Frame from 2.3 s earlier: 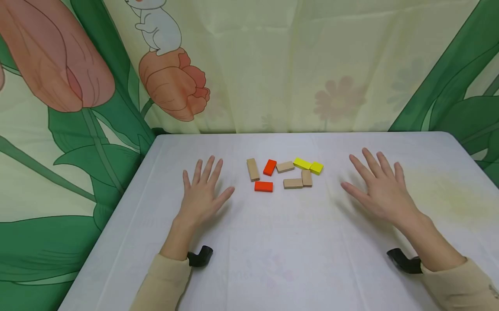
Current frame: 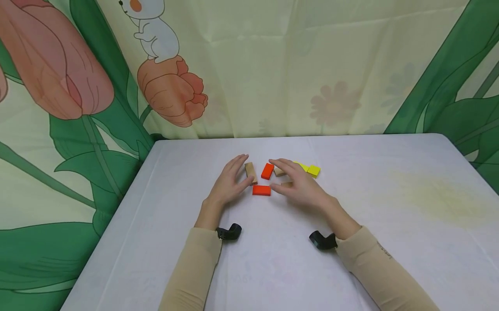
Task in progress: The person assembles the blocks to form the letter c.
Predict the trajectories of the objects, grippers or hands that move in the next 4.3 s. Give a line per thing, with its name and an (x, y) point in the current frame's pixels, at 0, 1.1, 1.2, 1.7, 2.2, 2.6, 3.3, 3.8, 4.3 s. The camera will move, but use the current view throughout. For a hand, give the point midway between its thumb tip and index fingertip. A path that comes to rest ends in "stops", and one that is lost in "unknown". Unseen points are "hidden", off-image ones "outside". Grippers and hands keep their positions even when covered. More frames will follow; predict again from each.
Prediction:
left hand: (253, 167) (253, 173) (253, 173) (255, 174) (257, 176) stops
right hand: (273, 174) (269, 195) (270, 196) (269, 201) (270, 203) unknown

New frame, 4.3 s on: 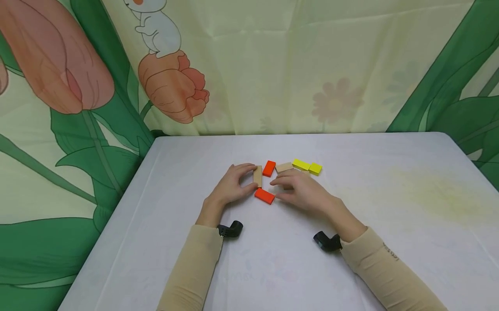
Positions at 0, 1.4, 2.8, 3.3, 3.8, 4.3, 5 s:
plain wooden block: hidden (292, 184) (290, 184) (288, 192) (286, 198) (284, 203) (282, 204)
right hand: (278, 192) (295, 186) (294, 186) (292, 193) (290, 200) (287, 205) (286, 207)

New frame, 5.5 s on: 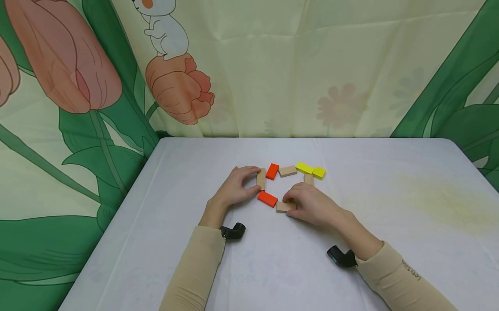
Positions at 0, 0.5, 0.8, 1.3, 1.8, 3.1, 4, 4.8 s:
right hand: (289, 210) (289, 209) (289, 209) (291, 204) (295, 195) (309, 182) stops

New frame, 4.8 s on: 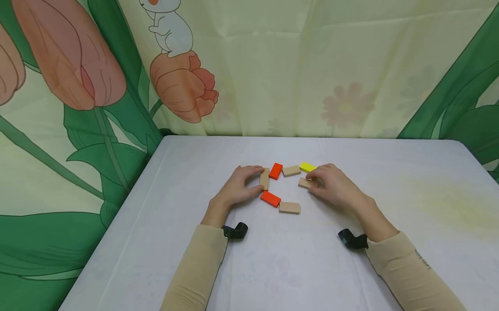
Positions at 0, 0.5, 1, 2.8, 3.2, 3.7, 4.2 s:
plain wooden block: (306, 184) (306, 184) (306, 188) (308, 207) stops
right hand: (312, 186) (311, 185) (310, 190) (313, 210) stops

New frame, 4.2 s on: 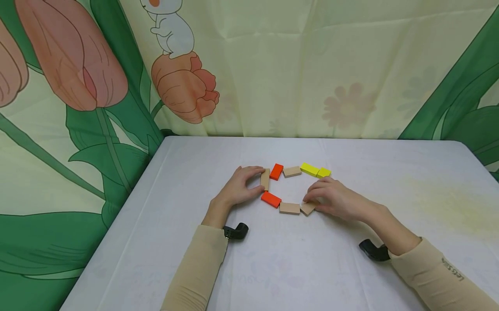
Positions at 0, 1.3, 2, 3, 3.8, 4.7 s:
small yellow block: (324, 173) (324, 173) (323, 174) (324, 176) (316, 186) (316, 191)
right hand: (314, 208) (327, 179) (328, 177) (331, 177) (323, 189) (323, 194)

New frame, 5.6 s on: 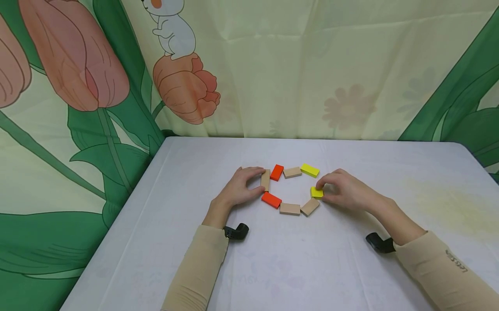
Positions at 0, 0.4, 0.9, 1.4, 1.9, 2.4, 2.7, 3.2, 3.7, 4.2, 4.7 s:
red block: (277, 173) (277, 173) (277, 173) (277, 173) (277, 173) (276, 173) (276, 172) (277, 168) (274, 160) stops
right hand: (323, 196) (323, 194) (318, 181) (300, 169) (287, 166) (279, 172) (277, 175) (278, 170) (275, 161) (274, 162) (277, 158)

